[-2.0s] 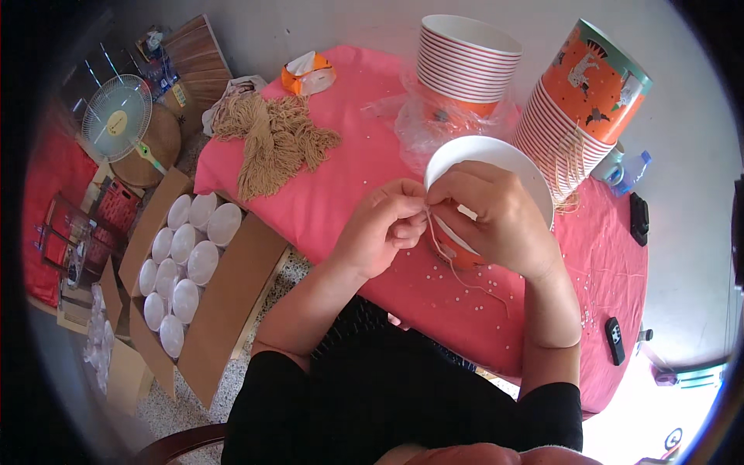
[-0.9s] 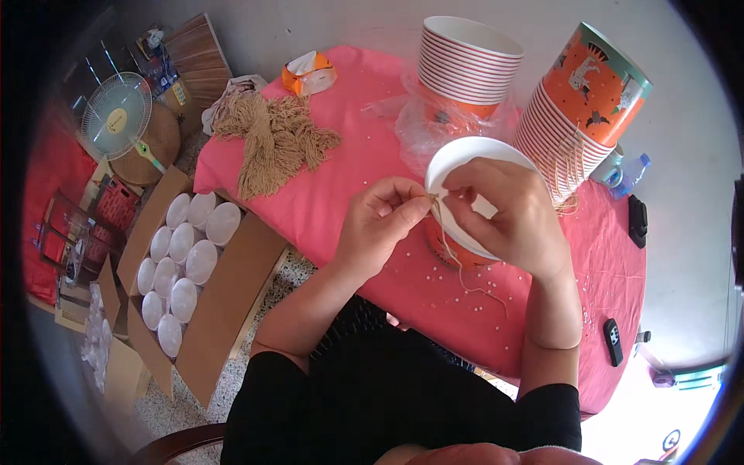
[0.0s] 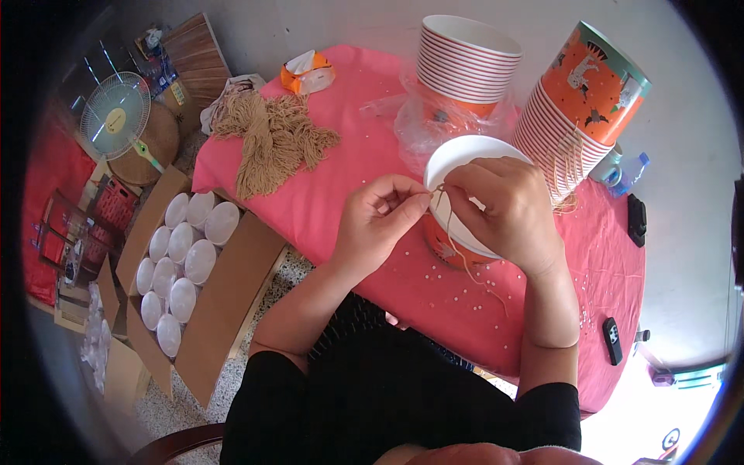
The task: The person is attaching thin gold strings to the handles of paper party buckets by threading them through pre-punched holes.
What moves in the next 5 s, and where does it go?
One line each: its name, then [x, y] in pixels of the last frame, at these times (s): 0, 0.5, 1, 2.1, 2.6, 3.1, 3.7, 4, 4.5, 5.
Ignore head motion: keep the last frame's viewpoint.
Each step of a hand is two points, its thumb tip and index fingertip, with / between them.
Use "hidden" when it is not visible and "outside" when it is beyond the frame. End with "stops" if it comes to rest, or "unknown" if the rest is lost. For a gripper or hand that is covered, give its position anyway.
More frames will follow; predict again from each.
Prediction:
orange Halloween paper bucket: [477, 203] [477, 203] [477, 203] [477, 203] [442, 174] [430, 155] [430, 176] [430, 176] [430, 176] [421, 176]
thin gold string: [460, 256] [456, 253] [454, 247] [502, 154] [509, 141] [494, 139] [474, 147] [462, 181] [423, 200] [425, 205]
left hand: [423, 202]/[425, 196] [423, 210]/[426, 204] [431, 190]/[433, 175] [448, 248]/[457, 226] [399, 135]/[400, 110] [459, 171]/[475, 184] [401, 181]/[409, 171] [391, 177]/[393, 170] [413, 204]/[416, 181] [390, 216]/[392, 201]
right hand: [455, 195]/[468, 189] [458, 192]/[468, 179] [456, 194]/[465, 180] [530, 151]/[536, 150] [544, 174]/[531, 167] [525, 151]/[508, 129] [552, 115]/[540, 103] [523, 141]/[533, 110] [438, 208]/[428, 197] [442, 204]/[439, 201]

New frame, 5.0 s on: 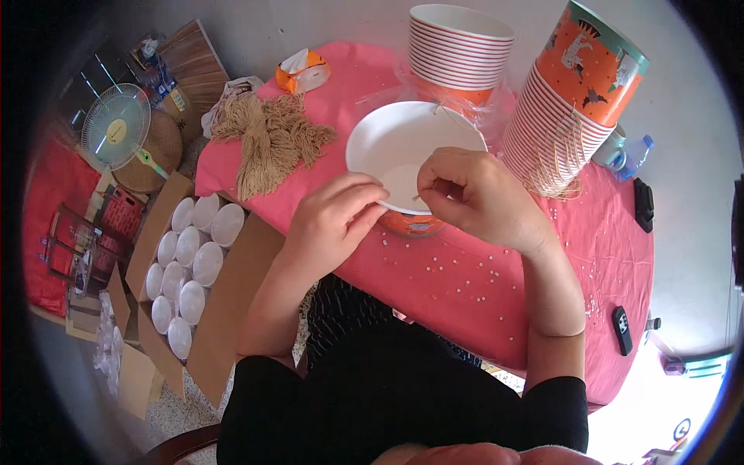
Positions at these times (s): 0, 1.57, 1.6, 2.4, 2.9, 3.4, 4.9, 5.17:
orange Halloween paper bucket: [413, 166] [448, 161] [449, 161] [437, 159] stops
thin gold string: [418, 195] [423, 216] [423, 216] [439, 191] [423, 199] [436, 187] [424, 190] [425, 192]
left hand: [384, 209]/[385, 194] [406, 209]/[398, 198] [409, 215]/[400, 204] [359, 169]/[360, 161] [407, 193]/[410, 163] [419, 184]/[421, 177] [411, 192]/[419, 190] [411, 198]/[420, 190]
right hand: [437, 194]/[433, 191] [435, 211]/[432, 210] [435, 211]/[432, 209] [473, 181]/[461, 172] [433, 198]/[424, 192] [455, 189]/[440, 176] [450, 181]/[445, 179] [437, 185]/[438, 178]

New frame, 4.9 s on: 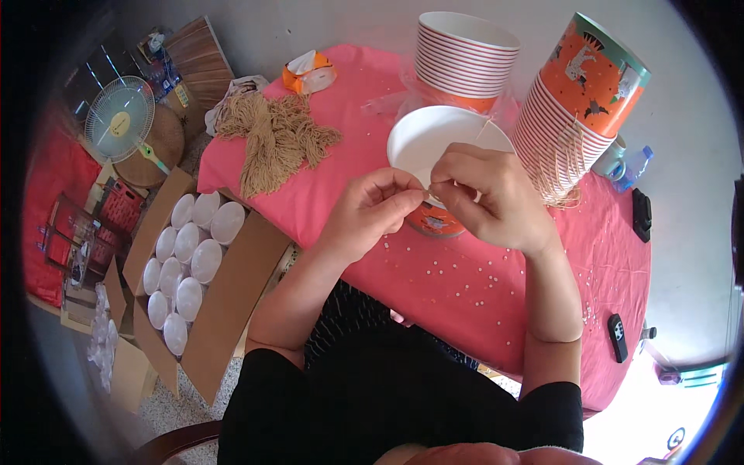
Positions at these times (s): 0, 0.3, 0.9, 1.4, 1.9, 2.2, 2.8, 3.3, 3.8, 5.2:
thin gold string: [428, 194] [428, 196] [426, 202] [429, 207] [412, 189] [413, 185] [419, 183] [426, 182] [424, 185] [473, 159]
left hand: [414, 196]/[422, 193] [415, 201]/[423, 194] [419, 203]/[418, 198] [422, 205]/[421, 200] [396, 182]/[404, 182] [395, 181]/[406, 181] [404, 187]/[410, 182] [411, 196]/[411, 188] [401, 187]/[399, 177] [408, 201]/[411, 192]
right hand: [454, 186]/[448, 184] [441, 189]/[441, 183] [438, 198]/[440, 198] [438, 209]/[443, 213] [424, 192]/[427, 180] [426, 190]/[427, 179] [436, 187]/[437, 177] [441, 186]/[445, 173] [445, 184]/[445, 174] [530, 133]/[540, 129]

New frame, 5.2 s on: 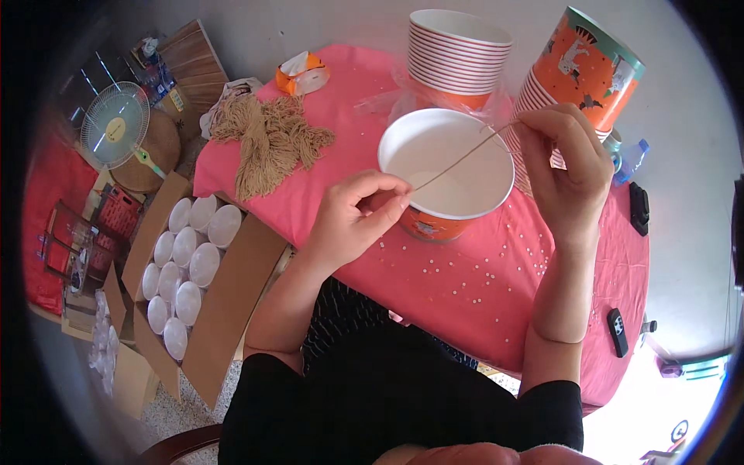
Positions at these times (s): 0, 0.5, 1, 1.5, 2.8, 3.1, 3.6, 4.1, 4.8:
orange Halloween paper bucket: [444, 173] [445, 173] [409, 155] [545, 9] [590, 66] [573, 43] stops
orange Halloween paper bucket: [459, 34] [459, 34] [459, 34] [459, 34] [459, 34] [459, 34] [447, 25] [459, 8] [410, 152]
thin gold string: [465, 156] [469, 159] [390, 128] hidden hidden hidden hidden hidden hidden
left hand: [401, 200]/[404, 191] [402, 205]/[400, 183] [337, 145]/[343, 148] [402, 144]/[402, 138] [411, 167]/[410, 166] [411, 173]/[411, 170] [415, 176]/[415, 174] [414, 167]/[413, 162] [340, 133]/[386, 132]
right hand: [522, 127]/[531, 123] [532, 133]/[532, 129] [485, 199]/[470, 144] unknown

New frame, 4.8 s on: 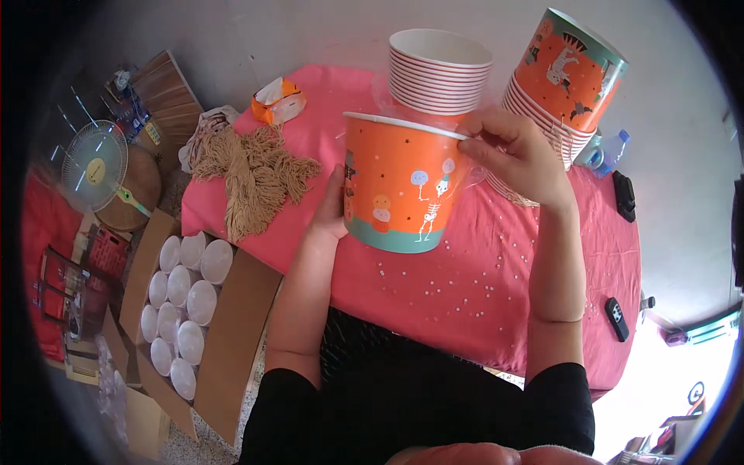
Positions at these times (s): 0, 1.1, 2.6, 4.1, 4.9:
orange Halloween paper bucket: [402, 183] [416, 190] [420, 194] [418, 192] [432, 206]
left hand: [327, 165]/[373, 159] [347, 172]/[373, 161] [361, 191]/[379, 159] [360, 193]/[374, 157] [380, 179]/[382, 156]
right hand: [469, 145]/[461, 139] [486, 192]/[472, 184] [462, 212]/[451, 197] [455, 213]/[450, 201] [456, 236]/[441, 209]

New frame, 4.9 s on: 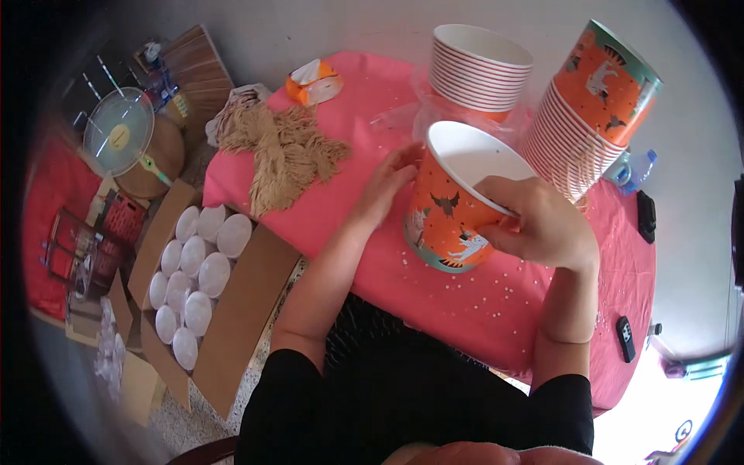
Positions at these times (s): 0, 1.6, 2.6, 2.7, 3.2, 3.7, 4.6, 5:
thin gold string: hidden [356, 210] [416, 236] [438, 210] [486, 200] [459, 231] [481, 242] [487, 273]
left hand: [413, 167]/[415, 145] [417, 242]/[410, 234] [426, 241]/[414, 229] [414, 240]/[405, 226] [368, 241]/[374, 231] [368, 260]/[387, 243] [414, 208]/[418, 198] [428, 218]/[427, 209]
right hand: [487, 231]/[475, 202] [482, 272]/[486, 264] [447, 221]/[444, 218] [480, 192]/[476, 186] [687, 160]/[685, 142] [680, 281]/[657, 300] [478, 218]/[476, 213] [446, 215]/[444, 208]

